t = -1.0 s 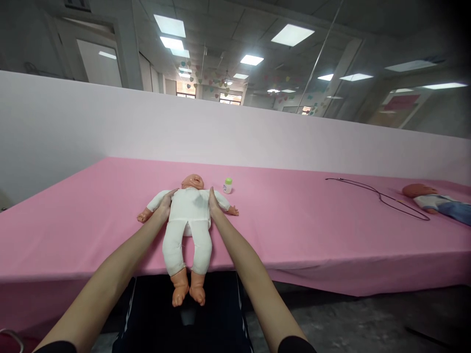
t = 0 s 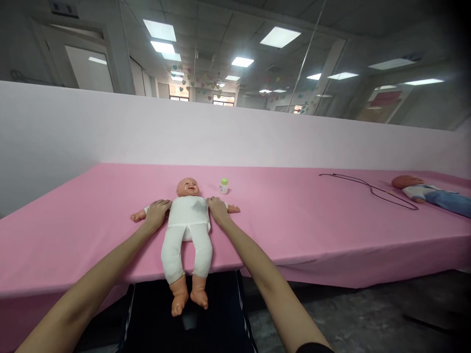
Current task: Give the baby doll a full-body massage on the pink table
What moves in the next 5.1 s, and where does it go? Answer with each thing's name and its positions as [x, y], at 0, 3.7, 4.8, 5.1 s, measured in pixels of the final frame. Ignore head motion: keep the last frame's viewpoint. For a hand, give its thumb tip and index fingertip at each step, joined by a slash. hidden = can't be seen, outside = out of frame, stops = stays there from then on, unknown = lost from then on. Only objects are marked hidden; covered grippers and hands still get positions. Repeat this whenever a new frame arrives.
left hand: [168, 210]/[173, 210] [187, 179]/[184, 182] [184, 179]/[184, 186] [183, 179]/[183, 189]
right hand: [211, 205]/[208, 206] [191, 180]/[194, 178] [194, 178]/[191, 181] [195, 177]/[191, 180]

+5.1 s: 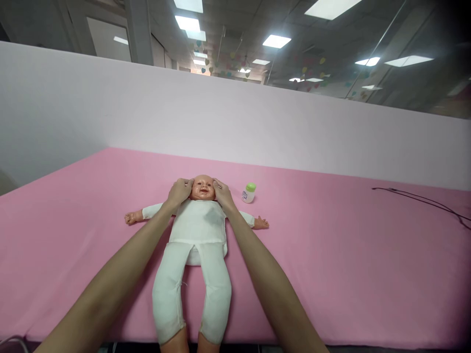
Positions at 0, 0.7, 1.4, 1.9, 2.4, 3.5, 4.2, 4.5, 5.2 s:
left hand: [196, 178]/[195, 190] [199, 190]/[201, 179] [203, 194]/[202, 179] [197, 182]/[202, 179] [189, 204]/[187, 194] [153, 195]/[138, 182] [185, 220]/[191, 214] [158, 193]/[159, 199] [179, 211]/[188, 206]
right hand: [213, 178]/[206, 181] [206, 193]/[209, 177] [203, 199]/[207, 180] [211, 183]/[207, 178] [214, 205]/[214, 209] [258, 196]/[250, 207] [217, 224]/[208, 220] [242, 201]/[243, 206] [214, 226]/[211, 213]

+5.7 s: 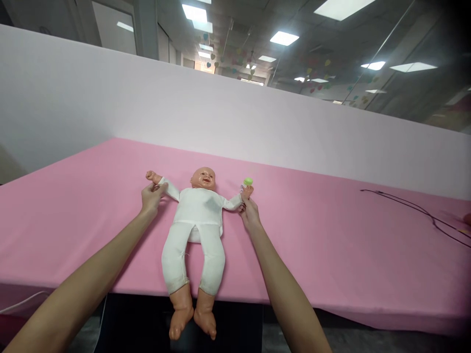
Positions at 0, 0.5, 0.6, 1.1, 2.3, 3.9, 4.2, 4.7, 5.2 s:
left hand: [168, 184]/[165, 186] [185, 198]/[190, 191] [183, 195]/[185, 186] [178, 190]/[176, 185] [188, 201]/[191, 194] [173, 184]/[169, 184] [188, 199]/[192, 193] [167, 183]/[163, 186] [190, 200]/[192, 192]
right hand: [240, 193]/[241, 195] [215, 210]/[215, 199] [223, 202]/[223, 195] [228, 199]/[229, 193] [215, 218]/[212, 206] [233, 195]/[232, 193] [216, 219]/[212, 207] [240, 192]/[240, 199] [216, 219]/[212, 206]

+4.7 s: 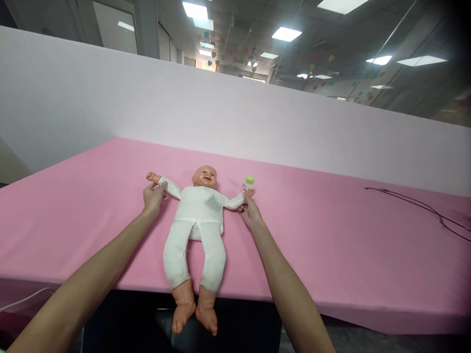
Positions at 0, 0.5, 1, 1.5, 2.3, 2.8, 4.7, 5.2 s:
left hand: [169, 182]/[165, 185] [191, 198]/[194, 191] [171, 182]/[167, 184] [186, 191]/[186, 184] [186, 194]/[188, 187] [158, 183]/[146, 178] unknown
right hand: [241, 191]/[241, 197] [217, 217]/[213, 205] [240, 191]/[239, 194] [223, 204]/[222, 197] [219, 209]/[218, 200] unknown

